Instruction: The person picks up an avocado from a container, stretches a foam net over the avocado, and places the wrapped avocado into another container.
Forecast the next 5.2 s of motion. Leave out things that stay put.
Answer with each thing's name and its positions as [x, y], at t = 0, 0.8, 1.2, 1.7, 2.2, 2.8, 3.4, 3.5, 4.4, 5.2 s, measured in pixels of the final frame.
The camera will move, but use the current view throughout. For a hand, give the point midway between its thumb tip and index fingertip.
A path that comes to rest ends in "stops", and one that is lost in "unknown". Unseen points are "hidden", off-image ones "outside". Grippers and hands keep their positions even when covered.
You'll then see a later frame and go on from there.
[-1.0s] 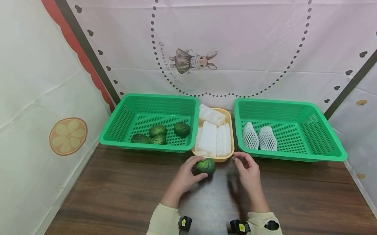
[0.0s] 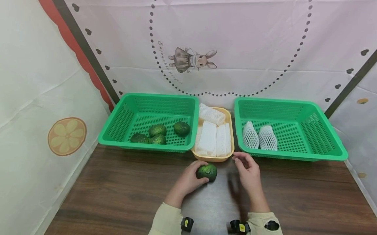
white foam net sleeve: [207, 137] [207, 137] [207, 137] [207, 137] [207, 137] [206, 137] [207, 137] [207, 137] [213, 133] [198, 144]
left hand: [201, 170] [200, 168] [193, 167] [189, 167] [188, 168] [186, 169] [186, 168] [186, 168] [186, 166] [187, 159]
right hand: [227, 154] [227, 155] [225, 152] [209, 136] [199, 137] [198, 142] [198, 142] [198, 142] [210, 137] [204, 143]

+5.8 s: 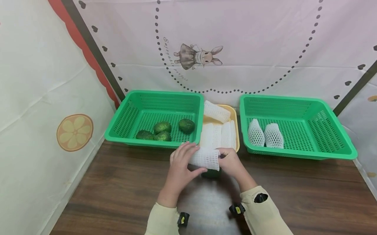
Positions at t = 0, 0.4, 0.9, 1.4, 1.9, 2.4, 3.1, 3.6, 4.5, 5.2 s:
green avocado: [211, 173] [211, 173] [211, 173] [211, 173] [211, 170] [213, 166] [219, 166] [228, 155] [222, 158] [217, 162]
white foam net sleeve: [203, 158] [203, 162] [205, 166] [201, 166] [190, 161] [192, 160] [193, 163] [198, 164] [205, 167] [203, 166]
left hand: [196, 158] [197, 161] [192, 164] [186, 164] [178, 162] [182, 159] [184, 162] [191, 162] [200, 166] [203, 165]
right hand: [202, 156] [203, 161] [206, 162] [205, 162] [205, 161] [206, 166] [211, 166] [222, 157] [218, 158] [214, 161]

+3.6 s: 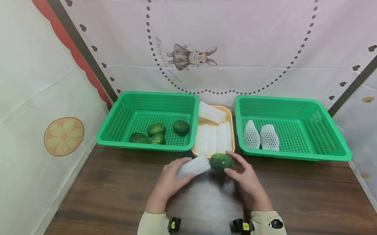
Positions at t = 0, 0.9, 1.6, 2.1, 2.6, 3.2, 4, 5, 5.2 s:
green avocado: [221, 162] [217, 165] [211, 168] [206, 171] [205, 168] [210, 159] [209, 165] stops
white foam net sleeve: [193, 168] [200, 170] [198, 170] [196, 172] [198, 168] [204, 159] [205, 165] stops
left hand: [185, 166] [195, 170] [198, 168] [197, 170] [201, 167] [207, 158] [209, 164] stops
right hand: [217, 160] [213, 161] [209, 165] [208, 168] [209, 167] [214, 160] [214, 163] stops

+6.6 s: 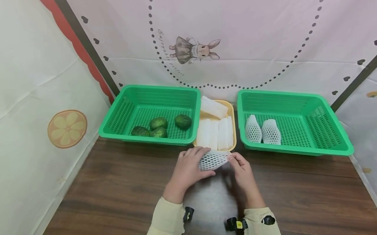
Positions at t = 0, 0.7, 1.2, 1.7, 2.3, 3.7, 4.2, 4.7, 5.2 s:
green avocado: [211, 161] [216, 156] [237, 139] [278, 109] [294, 113] [288, 129] [288, 130] stops
white foam net sleeve: [211, 161] [217, 156] [237, 139] [279, 107] [294, 112] [288, 128] [288, 130] stops
left hand: [205, 160] [206, 158] [199, 148] [180, 145] stops
right hand: [220, 156] [212, 155] [229, 140] [272, 107] [287, 110] [283, 128] unknown

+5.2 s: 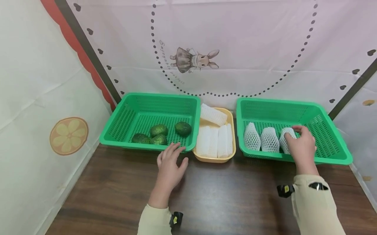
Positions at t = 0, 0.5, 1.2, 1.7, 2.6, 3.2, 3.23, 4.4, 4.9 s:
green avocado: [158, 140] [158, 140] [160, 139] [161, 140] [162, 132] [164, 127] [164, 127] [184, 143] [190, 149]
left hand: [179, 151] [152, 126] [155, 135] [154, 138] [157, 129] [159, 127] [160, 127] [177, 145] [183, 151]
right hand: [281, 129] [274, 149] [254, 154] [254, 155] [256, 156] stops

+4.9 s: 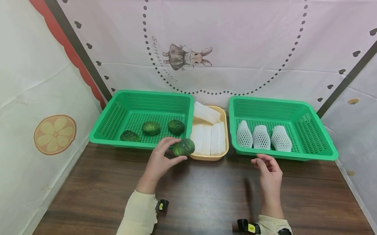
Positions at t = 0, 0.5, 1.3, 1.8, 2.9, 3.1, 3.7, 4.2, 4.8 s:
green avocado: [184, 148] [188, 152] [193, 159] [196, 167] [200, 162] [201, 161] [201, 167] [201, 169] [201, 170]
left hand: [176, 149] [181, 155] [186, 163] [189, 168] [193, 161] [193, 160] [194, 165] [195, 165] [189, 157]

